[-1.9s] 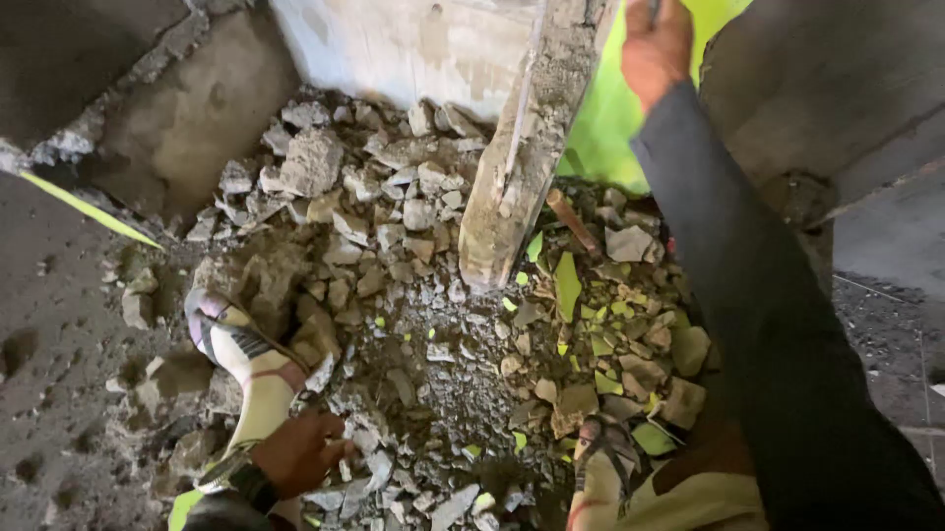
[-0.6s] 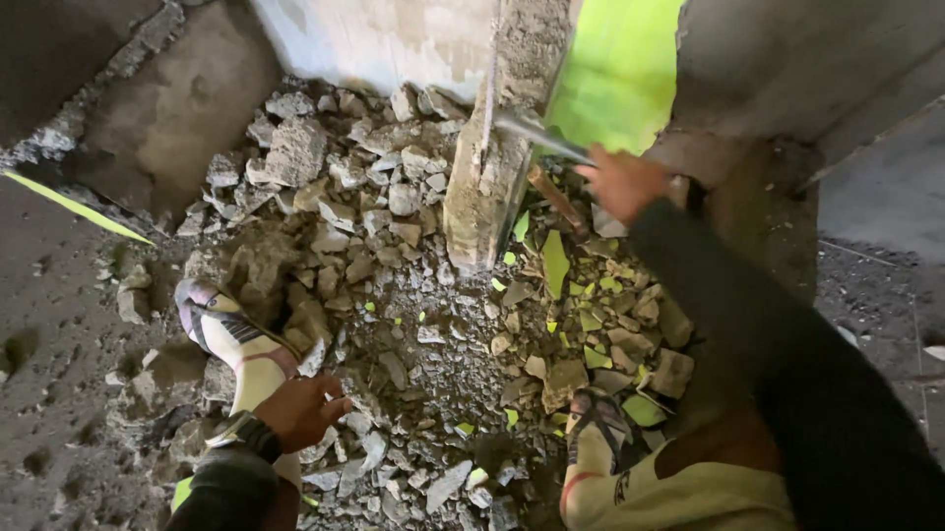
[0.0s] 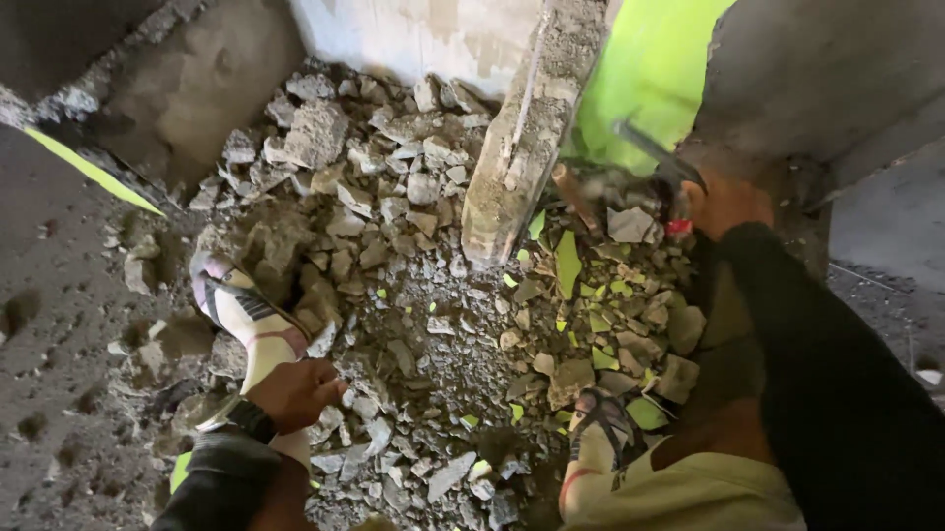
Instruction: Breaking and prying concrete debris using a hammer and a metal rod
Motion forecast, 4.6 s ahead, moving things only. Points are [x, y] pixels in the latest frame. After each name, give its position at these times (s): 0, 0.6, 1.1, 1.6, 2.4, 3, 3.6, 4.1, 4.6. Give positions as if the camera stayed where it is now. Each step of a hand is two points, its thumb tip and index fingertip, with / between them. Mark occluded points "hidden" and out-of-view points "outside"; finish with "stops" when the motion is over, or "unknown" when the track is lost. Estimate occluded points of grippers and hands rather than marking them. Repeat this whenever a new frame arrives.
dark metal rod: [660, 153] [641, 179] [565, 215] [548, 390] stops
claw hammer with wooden handle: [579, 202] [579, 202] [579, 202] [561, 189] [564, 271] [543, 243] [620, 251] [593, 237] [544, 241]
left hand: [339, 386]/[326, 397] [335, 384]/[322, 389] [358, 373]/[349, 367] [326, 388]/[318, 386] [310, 384]/[296, 381] [296, 378]/[279, 379] [280, 386]/[264, 390] [283, 386]/[267, 390] [277, 395]/[264, 395]
right hand: [688, 188]/[705, 185] [658, 202]/[673, 197] [559, 255]/[570, 262] [577, 187]/[555, 197] [551, 279]/[543, 290] [523, 265]/[541, 246] [568, 241]/[559, 258] [569, 256]/[571, 256] [516, 263]/[516, 263]

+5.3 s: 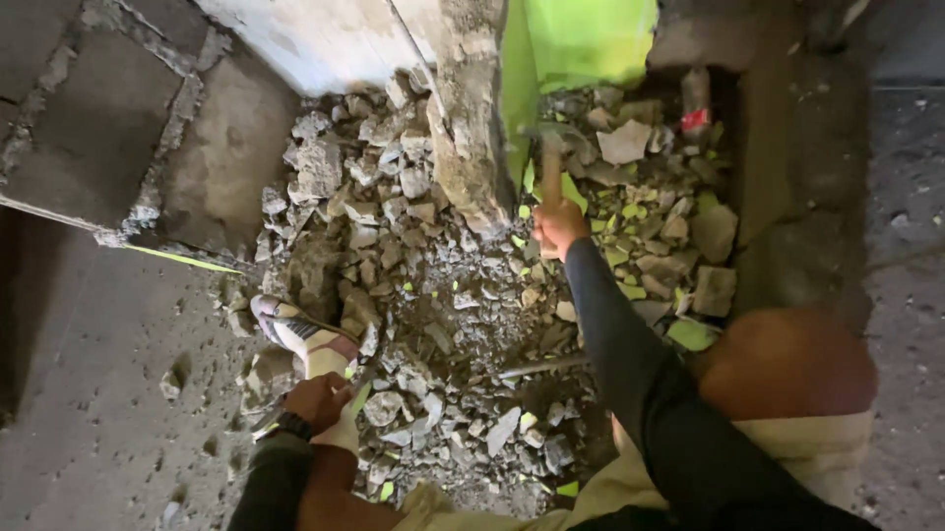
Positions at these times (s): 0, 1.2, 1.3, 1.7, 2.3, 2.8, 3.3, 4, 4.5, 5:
claw hammer with wooden handle: [551, 180] [555, 209] [557, 220] [655, 180] [581, 238] [530, 244] [680, 211] [681, 200] [597, 209] [536, 230]
left hand: [349, 391]/[344, 390] [352, 396]/[341, 398] [350, 395]/[341, 398] [344, 395]/[336, 399] [343, 399]/[336, 402] [347, 399]/[338, 401] [345, 400]/[336, 403] [341, 400]/[331, 405] [340, 401]/[334, 403] [346, 404]/[339, 406]
right hand: [539, 208]/[541, 213] [545, 246]/[544, 246] [545, 247]/[546, 247] [609, 192]/[615, 195] [556, 250]/[552, 260] [520, 277]/[525, 278] [633, 208]/[649, 226] [639, 213]/[644, 216] [589, 206]/[580, 228] [544, 232]/[532, 260]

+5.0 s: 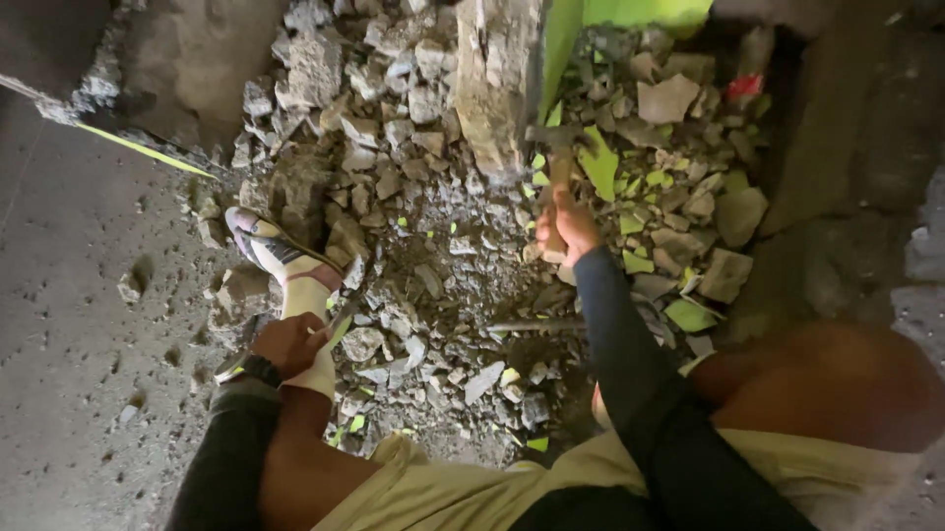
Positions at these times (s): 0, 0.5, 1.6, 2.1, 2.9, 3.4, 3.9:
claw hammer with wooden handle: [560, 180] [703, 194] [600, 175] [526, 193] [565, 176] [548, 180] [546, 172]
right hand: [567, 184]/[549, 213] [637, 204]/[654, 200] [594, 179]/[583, 197] [516, 216]/[508, 226] [551, 201]/[539, 209] [538, 206]/[535, 223] [534, 203]/[538, 211]

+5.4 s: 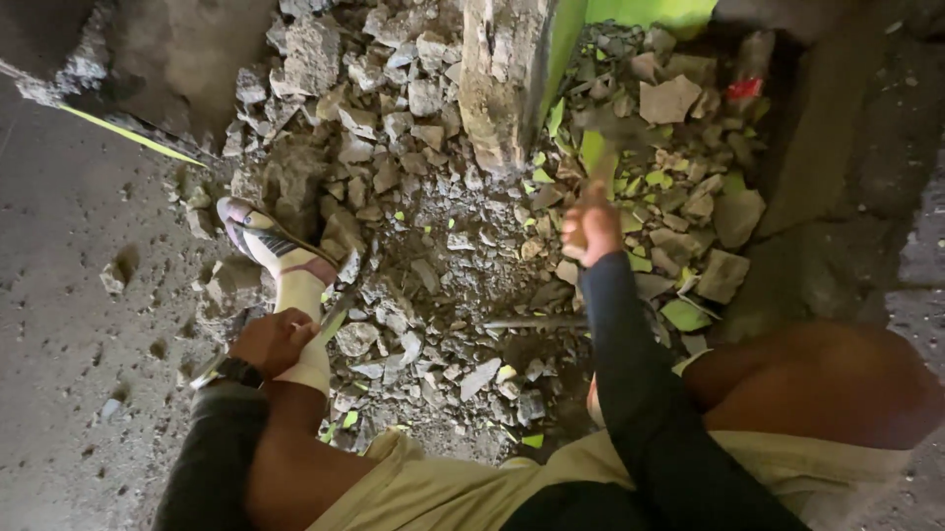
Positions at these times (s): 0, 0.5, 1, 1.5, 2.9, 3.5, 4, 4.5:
claw hammer with wooden handle: [596, 177] [553, 197] [636, 183] [651, 166] [587, 186] [573, 206] [542, 195] [701, 184]
right hand: [602, 185]/[582, 205] [547, 205]/[540, 230] [621, 184]/[592, 201] [645, 178]/[619, 189] [583, 191]/[564, 213] [572, 204]/[555, 219] [549, 212]/[534, 216] [663, 186]/[643, 196]

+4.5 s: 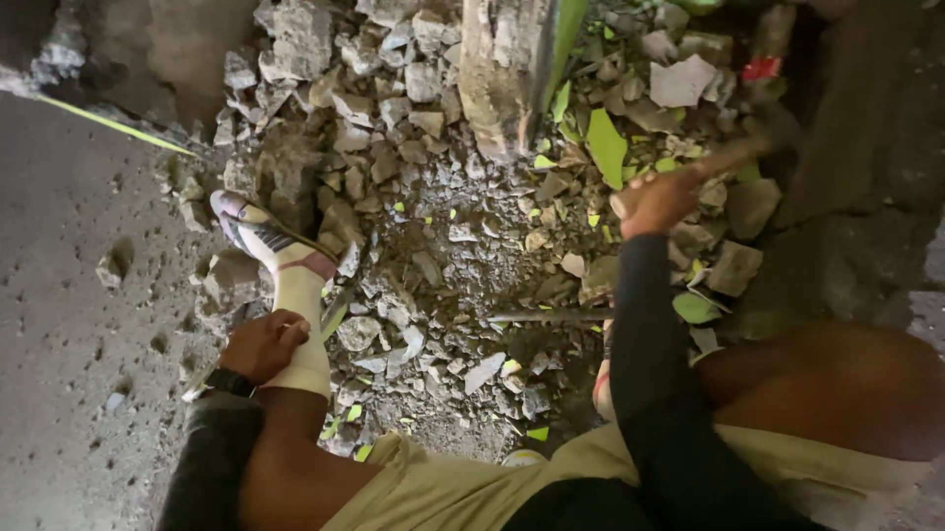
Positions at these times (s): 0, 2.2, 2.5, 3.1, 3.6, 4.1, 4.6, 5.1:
claw hammer with wooden handle: [709, 164] [554, 179] [652, 162] [612, 170] [546, 185] [594, 207] [499, 216] [511, 242]
left hand: [304, 326]/[299, 329] [311, 324]/[304, 325] [311, 326]/[307, 325] [311, 321]/[307, 323] [315, 325]/[308, 329] [310, 317]/[304, 321] [306, 317]/[303, 321] [480, 294]/[465, 315]
right hand: [669, 167]/[648, 178] [552, 181]/[541, 205] [643, 170]/[629, 173] [620, 164]/[586, 192] [543, 193]/[536, 208] [554, 213]/[550, 212] [489, 233]/[485, 247] [499, 259]/[502, 276]

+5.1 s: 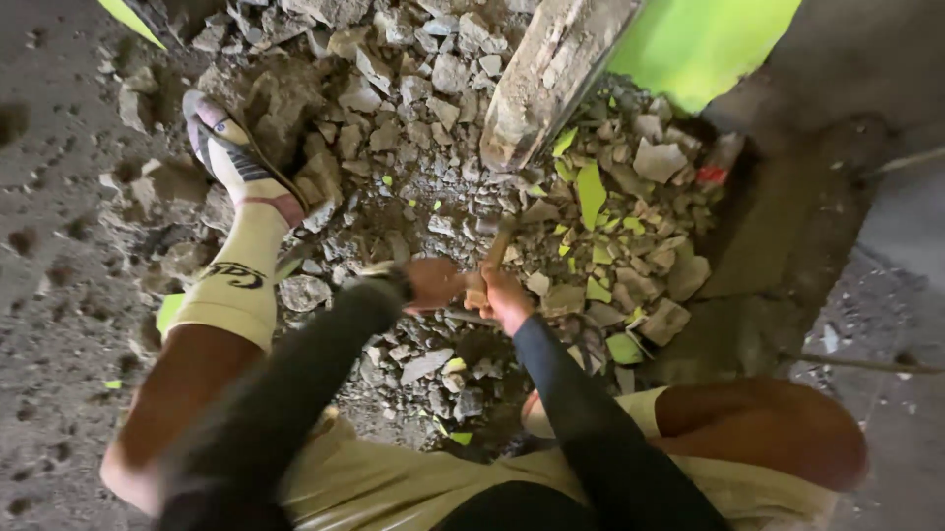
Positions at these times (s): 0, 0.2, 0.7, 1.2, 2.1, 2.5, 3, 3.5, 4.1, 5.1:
claw hammer with wooden handle: [495, 254] [487, 259] [490, 232] [495, 204] [544, 288] [526, 241] [495, 213] [512, 198] [512, 209] [612, 255]
left hand: [470, 292]/[442, 308] [500, 257]/[491, 272] [480, 259]/[458, 237] [484, 230]/[460, 230] [532, 269]/[507, 283] [511, 255]/[497, 254] [484, 232]/[476, 228] [506, 223]/[483, 231] [503, 243]/[488, 248] [609, 273]/[595, 261]
right hand: [479, 266]/[475, 283] [501, 278]/[499, 285] [623, 333]/[611, 302] [646, 339]/[643, 295] [626, 358]/[630, 326] [634, 348]/[633, 310] [630, 352]/[630, 313] [620, 358]/[625, 328] [597, 380]/[611, 348] [580, 411]/[588, 372]

